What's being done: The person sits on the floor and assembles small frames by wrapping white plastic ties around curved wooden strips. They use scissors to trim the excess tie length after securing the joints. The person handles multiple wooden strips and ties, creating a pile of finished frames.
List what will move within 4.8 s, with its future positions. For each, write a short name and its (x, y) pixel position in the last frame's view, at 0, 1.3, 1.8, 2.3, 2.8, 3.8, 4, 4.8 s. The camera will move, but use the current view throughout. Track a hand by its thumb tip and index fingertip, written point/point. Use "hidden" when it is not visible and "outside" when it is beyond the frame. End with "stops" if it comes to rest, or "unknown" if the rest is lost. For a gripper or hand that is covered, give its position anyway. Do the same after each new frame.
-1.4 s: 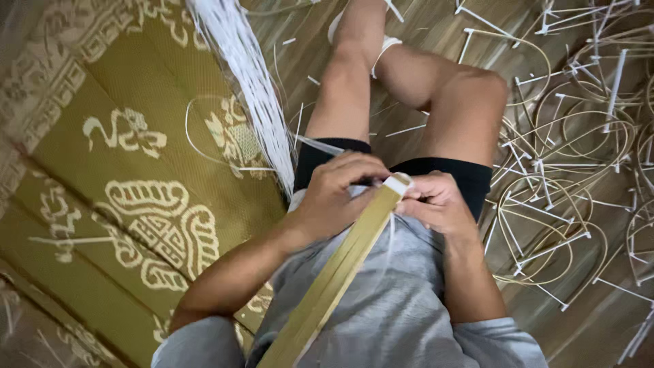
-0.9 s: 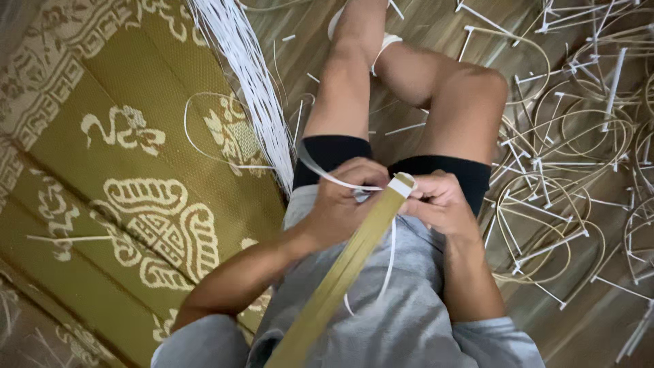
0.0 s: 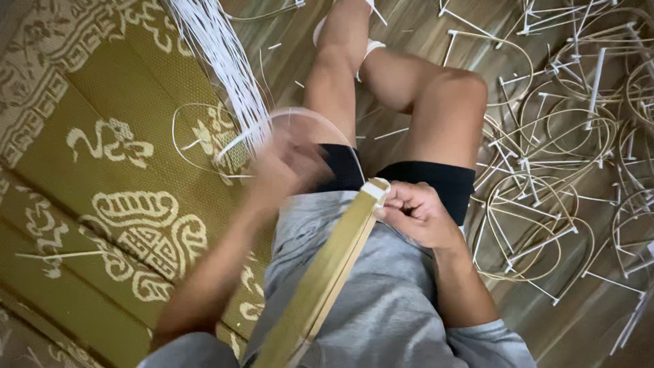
bound curved wooden frame with white crossbar: (327, 276) (285, 157) (411, 172) (412, 166) (408, 166) (406, 166) (405, 165) (362, 26)
white plastic tie: (291, 112) hidden (371, 262) (369, 261) (365, 264) (360, 260) (355, 248) (280, 77)
black scissors: hidden (448, 216) (473, 234) (465, 300) (459, 292) (447, 290) (445, 286) (492, 254)
left hand: (315, 160)/(304, 147) (330, 259)/(327, 253) (440, 246)/(439, 234) (435, 245)/(435, 240) (431, 244)/(429, 239) (426, 244)/(425, 240) (428, 243)/(428, 239) (337, 43)/(328, 43)
right hand: (379, 213)/(370, 206) (439, 217)/(447, 218) (470, 222)/(481, 227) (453, 310)/(448, 324) (446, 302)/(449, 320) (436, 287)/(443, 315) (438, 281)/(442, 311) (485, 248)/(479, 270)

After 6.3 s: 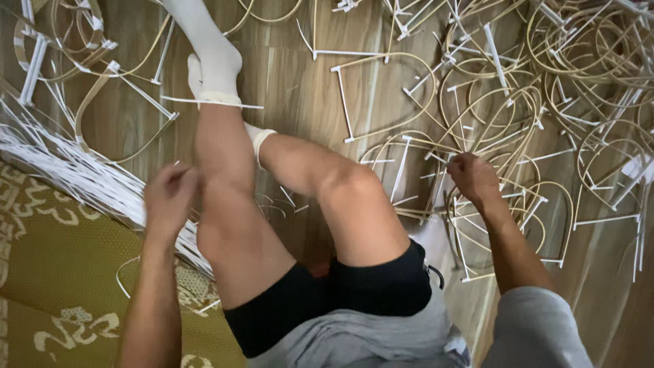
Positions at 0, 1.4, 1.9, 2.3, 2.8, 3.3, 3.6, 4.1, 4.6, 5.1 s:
bunch of curved wooden strips with white crossbars: hidden (370, 101) (455, 122) (448, 123) (453, 123) (481, 120) (472, 118) (457, 123) (470, 143) (476, 94)
curved wooden strip with white crossbar: hidden hidden (478, 152) (507, 162) (523, 186) (561, 199) (541, 165) (617, 195) (631, 298) (583, 223)
left hand: (192, 175)/(193, 175) (389, 153)/(392, 147) (452, 158)/(462, 149) (422, 181)/(427, 171) (421, 191)/(421, 181) (464, 186)/(466, 176) (436, 179)/(445, 172) (441, 182)/(451, 173) (446, 196)/(455, 190) (519, 164)/(518, 160)
right hand: (446, 164)/(452, 160) (404, 132)/(418, 126) (463, 160)/(472, 139) (440, 186)/(441, 164) (440, 178)/(456, 153) (444, 196)/(461, 177) (440, 200)/(441, 185) (552, 218)/(557, 206) (512, 240)/(501, 212) (450, 245)/(427, 228)

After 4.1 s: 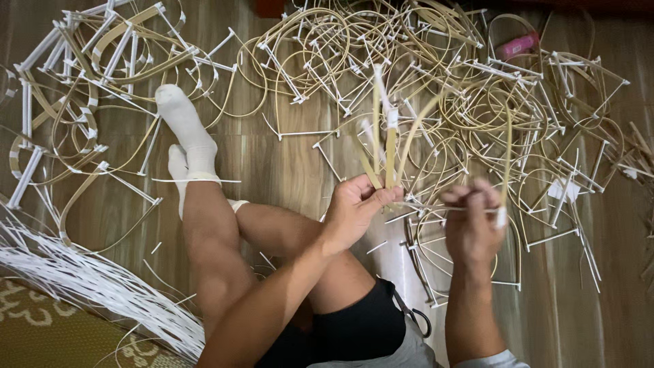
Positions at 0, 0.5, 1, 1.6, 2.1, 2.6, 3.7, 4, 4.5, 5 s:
bunch of curved wooden strips with white crossbars: (388, 148) (403, 160) (394, 127) (387, 149) (323, 303) (210, 334) (281, 208) (285, 196) (287, 193) (317, 185)
curved wooden strip with white crossbar: (505, 169) (546, 234) (509, 206) hidden hidden hidden hidden hidden hidden hidden
curved wooden strip with white crossbar: hidden hidden hidden (436, 168) (334, 313) (219, 344) (371, 203) hidden hidden hidden
curved wooden strip with white crossbar: hidden hidden hidden hidden hidden hidden hidden hidden (385, 189) (374, 162)
left hand: (392, 191)/(397, 185) (400, 203)/(405, 197) (438, 165)/(439, 165) (407, 207)/(417, 206) (285, 353)/(302, 336) outside (272, 255)/(288, 244) (290, 237)/(297, 223) (312, 225)/(313, 217) (347, 199)/(340, 190)
right hand: (477, 198)/(475, 188) (457, 222)/(441, 203) (423, 256)/(401, 247) (429, 272)/(422, 234) (341, 266)/(325, 268) (233, 280)/(203, 298) (401, 180)/(383, 174) (448, 200)/(447, 174) (388, 167)/(389, 159) (349, 214)/(350, 191)

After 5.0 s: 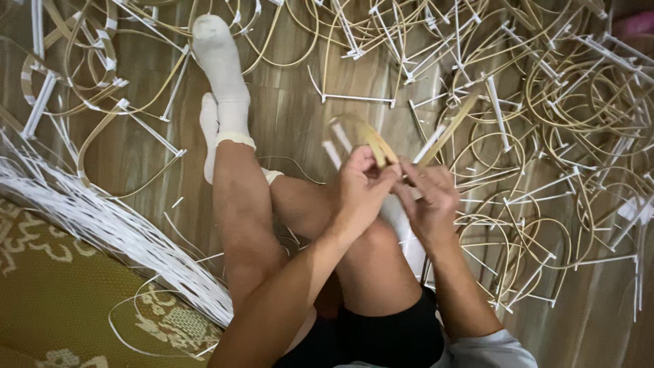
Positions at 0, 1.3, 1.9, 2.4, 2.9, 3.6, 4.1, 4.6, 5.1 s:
bunch of curved wooden strips with white crossbars: (363, 141) (338, 148) (380, 167) (339, 149) (333, 155) (341, 163) (347, 155) (344, 156) (344, 168)
left hand: (395, 166)/(389, 154) (389, 166)/(399, 167) (364, 184)/(361, 196) (326, 153)/(326, 167) (324, 166)/(318, 174) (327, 171)/(326, 175) (336, 162)/(334, 164) (334, 158)/(334, 165) (336, 170)/(331, 178)
right hand: (394, 185)/(404, 160) (421, 222)/(432, 191) (393, 150)/(376, 136) (358, 140)/(332, 121) (351, 175)/(327, 160) (357, 175)/(342, 159) (354, 167)/(340, 152) (355, 166)/(339, 150) (355, 178)/(342, 157)

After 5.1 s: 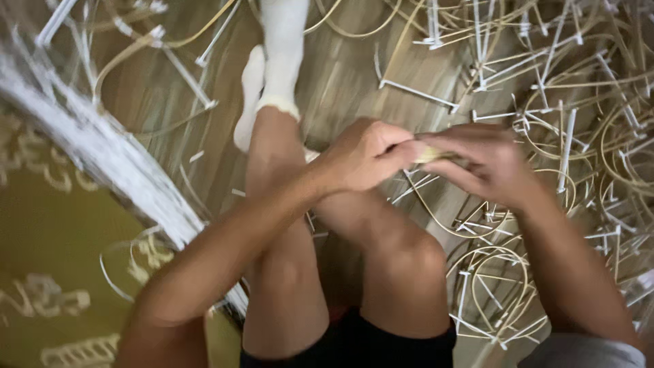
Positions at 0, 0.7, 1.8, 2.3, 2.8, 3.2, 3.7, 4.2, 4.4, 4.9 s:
bunch of curved wooden strips with white crossbars: (424, 153) (183, 294) (175, 269) (160, 262) (153, 257) (156, 218) (221, 283) (262, 248) (143, 215) (204, 290)
white plastic tie: hidden hidden hidden (208, 172) (77, 128) (70, 333) outside (384, 328) (272, 347) (347, 329)
left hand: (421, 152)/(406, 159) (157, 325)/(186, 309) (159, 331)/(167, 318) (150, 329)/(150, 321) (139, 310)/(153, 303) (132, 262)/(150, 256) (174, 339)/(207, 337) (190, 260)/(215, 281) outside/(51, 288) (95, 334)/(140, 343)
right hand: (428, 167)/(423, 141) (235, 304)/(200, 266) (201, 160)/(210, 145) (167, 142)/(170, 145) (113, 140)/(95, 117) (78, 326)/(63, 310) outside outside outside outside

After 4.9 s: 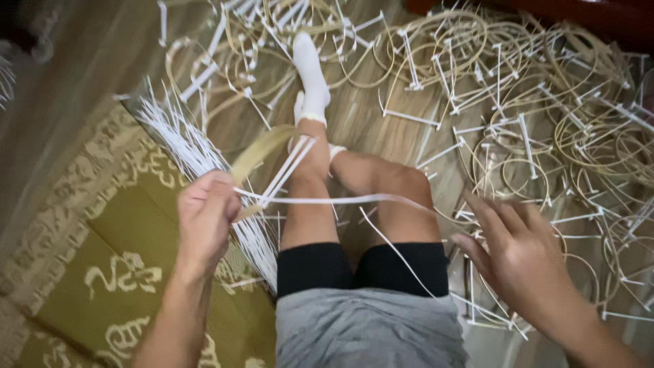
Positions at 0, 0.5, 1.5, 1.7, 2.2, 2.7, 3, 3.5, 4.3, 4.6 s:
bunch of curved wooden strips with white crossbars: (271, 164) (315, 196) (310, 223) (311, 222) (308, 232) (314, 227) (313, 225) (313, 223) (320, 202) (318, 208)
white plastic tie: (337, 200) (315, 230) (324, 231) (326, 234) (410, 211) (308, 222) (308, 220) (307, 221) (402, 246) (405, 256)
left hand: (229, 173)/(242, 187) (285, 209)/(284, 228) (295, 230)/(288, 240) (297, 232)/(290, 244) (293, 229)/(288, 241) (299, 232)/(297, 238) (300, 229)/(300, 241) (299, 226)/(304, 236) (290, 212)/(289, 227) (290, 213)/(286, 228)
right hand: (453, 239)/(467, 200) (329, 238)/(324, 242) (329, 233)/(313, 213) (335, 234)/(316, 217) (324, 234)/(308, 219) (328, 242)/(328, 223) (329, 238)/(324, 224) (325, 239)/(317, 220) (314, 230)/(304, 253) (310, 237)/(300, 261)

